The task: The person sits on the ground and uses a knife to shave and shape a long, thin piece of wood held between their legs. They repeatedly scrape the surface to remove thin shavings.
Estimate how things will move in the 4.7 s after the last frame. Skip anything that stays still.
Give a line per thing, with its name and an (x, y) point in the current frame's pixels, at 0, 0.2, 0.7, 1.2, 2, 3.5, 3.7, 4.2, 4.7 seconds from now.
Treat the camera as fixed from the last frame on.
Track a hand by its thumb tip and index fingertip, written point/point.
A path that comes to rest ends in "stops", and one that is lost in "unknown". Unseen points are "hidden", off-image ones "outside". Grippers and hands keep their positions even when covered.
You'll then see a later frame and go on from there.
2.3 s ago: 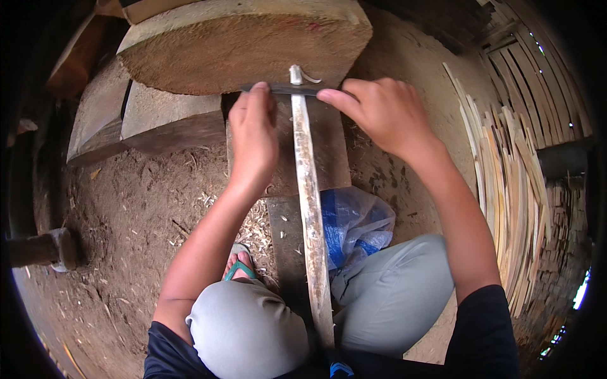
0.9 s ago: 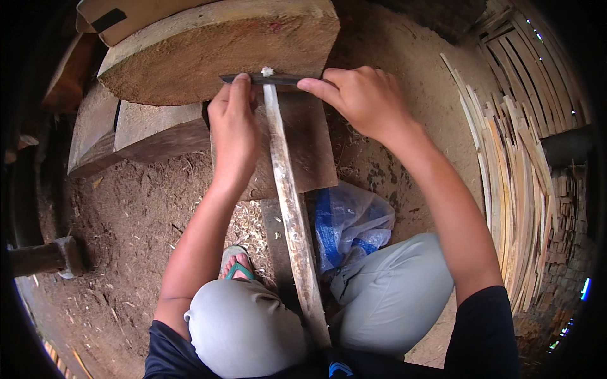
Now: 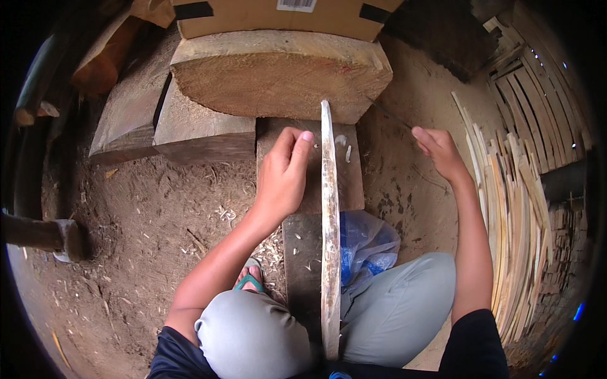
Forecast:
knife with dark blade: (398, 120) (386, 124) (344, 136) (338, 129) (340, 121) (345, 114) (342, 112) (389, 124) (342, 136)
left hand: (305, 134)/(305, 149) (309, 134)/(312, 148) (308, 127)/(309, 154) (302, 118)/(307, 137) (308, 111)/(312, 130) (331, 144)/(320, 160) (338, 161)/(327, 170) (341, 160)/(330, 168) (310, 131)/(306, 160)
right hand: (414, 128)/(428, 152) (412, 131)/(433, 156) (364, 143)/(391, 160) (355, 136)/(382, 153) (359, 129)/(382, 144) (364, 124)/(382, 142) (357, 122)/(378, 140) (404, 135)/(418, 153) (361, 141)/(385, 160)

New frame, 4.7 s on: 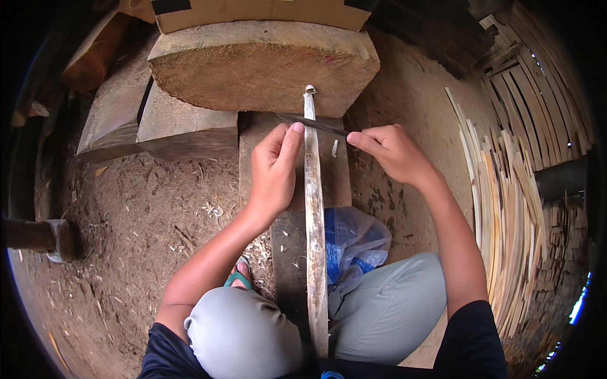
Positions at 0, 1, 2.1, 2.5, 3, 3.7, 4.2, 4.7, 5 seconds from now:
knife with dark blade: (330, 130) (306, 114) (330, 120) (317, 110) (318, 109) (319, 106) (332, 107) (369, 117) (392, 131)
left hand: (296, 125)/(293, 155) (268, 102)/(271, 126) (295, 106)/(301, 123) (281, 96)/(285, 118) (284, 95)/(291, 114) (284, 94)/(292, 111) (322, 151)/(303, 153) (330, 163)/(321, 160) (328, 160)/(319, 162)
right hand: (350, 135)/(375, 155) (329, 123)/(357, 141) (347, 129)/(369, 147) (335, 118)/(359, 138) (333, 118)/(363, 139) (337, 115)/(364, 130) (345, 115)/(365, 128) (385, 128)/(403, 144) (401, 140)/(418, 163)

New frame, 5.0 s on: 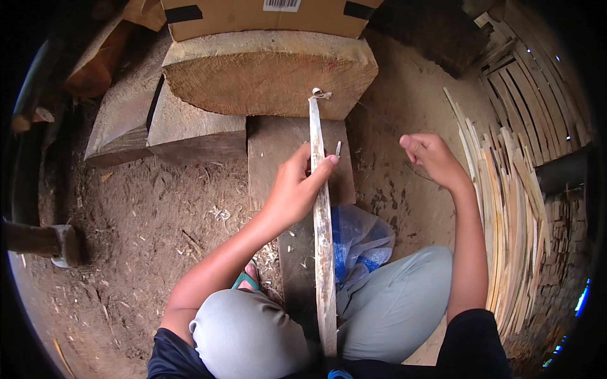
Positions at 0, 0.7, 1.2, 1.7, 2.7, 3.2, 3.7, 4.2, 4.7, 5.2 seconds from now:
knife with dark blade: (391, 131) (363, 136) (367, 116) (362, 166) (393, 144) (393, 144) (357, 129) (321, 133) (316, 139) (319, 121)
long thin wooden stick: (322, 221) (317, 238) (320, 247) (304, 257) (322, 261) (320, 259) (320, 235) (316, 218) stops
left hand: (332, 159)/(323, 162) (320, 158)/(314, 163) (319, 154)/(323, 165) (281, 153)/(296, 156) (309, 153)/(322, 162) (319, 149)/(318, 161) (319, 151)/(321, 158) (287, 129)/(294, 144) (276, 129)/(291, 154) (277, 111)/(287, 135)
right hand: (400, 138)/(417, 160) (379, 158)/(395, 170) (380, 137)/(395, 153) (370, 171)/(394, 184) (398, 149)/(414, 171) (401, 150)/(416, 170) (377, 143)/(390, 159) (344, 149)/(361, 139) (349, 142)/(346, 134) (351, 133)/(351, 122)

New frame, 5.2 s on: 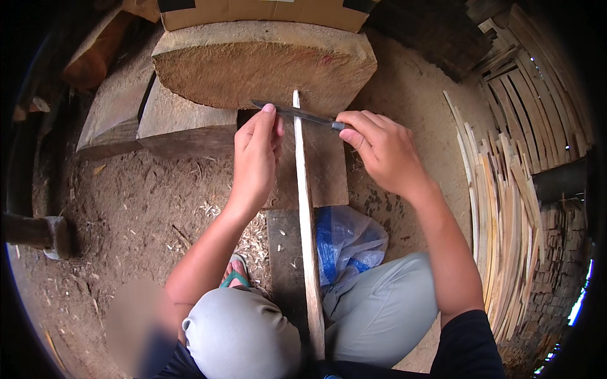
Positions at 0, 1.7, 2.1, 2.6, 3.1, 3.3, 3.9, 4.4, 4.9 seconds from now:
knife with dark blade: (313, 118) hidden (322, 122) (320, 120) (318, 120) (318, 119) (311, 107) (321, 113) (314, 102)
long thin wooden stick: (306, 220) (304, 265) (303, 231) (303, 207) stops
left hand: (269, 107)/(279, 132) (301, 151)/(298, 158) (310, 161)/(304, 163) (303, 150)/(298, 150) (280, 113)/(286, 140) (276, 108)/(281, 133) (271, 93)/(274, 116) (278, 97)/(277, 122) (266, 92)/(269, 116)
right hand: (346, 132)/(346, 120) (367, 133)/(361, 120) (354, 135)/(348, 123) (352, 131)/(348, 122) (346, 131)/(350, 130) (342, 129)/(349, 131) (332, 116)/(344, 123) (357, 120)/(375, 138) (347, 109)/(357, 122)

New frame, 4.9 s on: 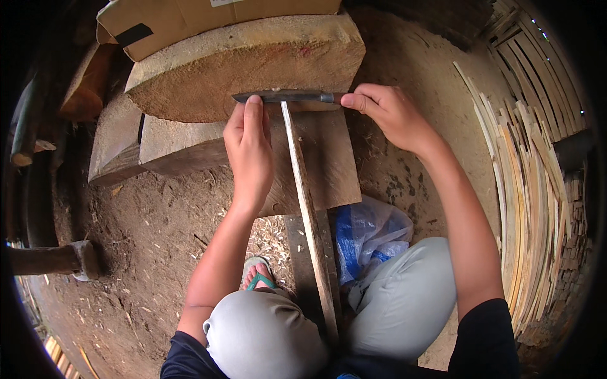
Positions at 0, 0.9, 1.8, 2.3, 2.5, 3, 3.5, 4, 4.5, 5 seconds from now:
knife with dark blade: (307, 98) (305, 108) (318, 95) (381, 116) (391, 132) (402, 158) (391, 149) (400, 138) (395, 144) (390, 151)
long thin wooden stick: (307, 214) (307, 214) (307, 214) (310, 226) (314, 238) (298, 265) (299, 297) (347, 340) (352, 340) (334, 283)
left hand: (253, 97)/(261, 122) (254, 103)/(261, 125) (265, 98)/(271, 121) (309, 154)/(309, 151) (307, 154)/(303, 155) (281, 175)/(271, 179) (263, 119)/(255, 128) (301, 122)/(297, 165) (346, 173)/(341, 198) (327, 178)/(308, 177)
right hand: (345, 99)/(361, 111) (346, 108)/(373, 123) (357, 98)/(372, 109) (415, 115)/(435, 138) (420, 132)/(439, 155) (430, 157)/(448, 177) (418, 150)/(433, 169) (420, 140)/(432, 157) (423, 146)/(436, 164) (411, 150)/(429, 166)

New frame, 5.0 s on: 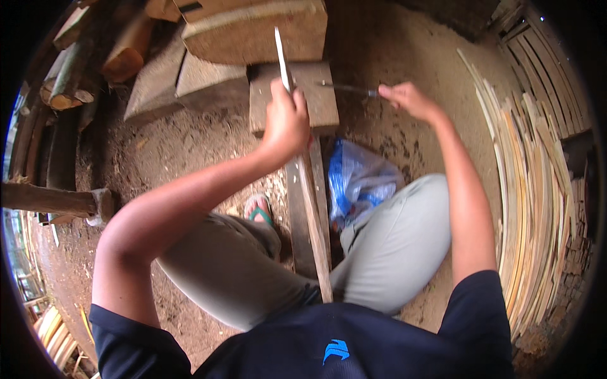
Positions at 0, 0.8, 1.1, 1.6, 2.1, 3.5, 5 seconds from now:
knife with dark blade: (362, 91) (358, 80) (341, 67) (326, 68) (324, 64) (312, 57) (328, 58)
long thin wooden stick: (304, 166) (312, 157) (311, 153) (310, 147) stops
left hand: (299, 89)/(289, 92) (315, 97)/(304, 103) (314, 90)/(299, 96) (285, 61)/(292, 79) (284, 59)/(291, 75) (275, 52)/(280, 63) (288, 49)/(292, 63)
right hand: (378, 89)/(400, 106) (378, 77)/(400, 95) (366, 67)/(387, 86) (345, 71)/(377, 84) (340, 66)/(377, 85) (327, 61)/(353, 70) (341, 61)/(363, 76)

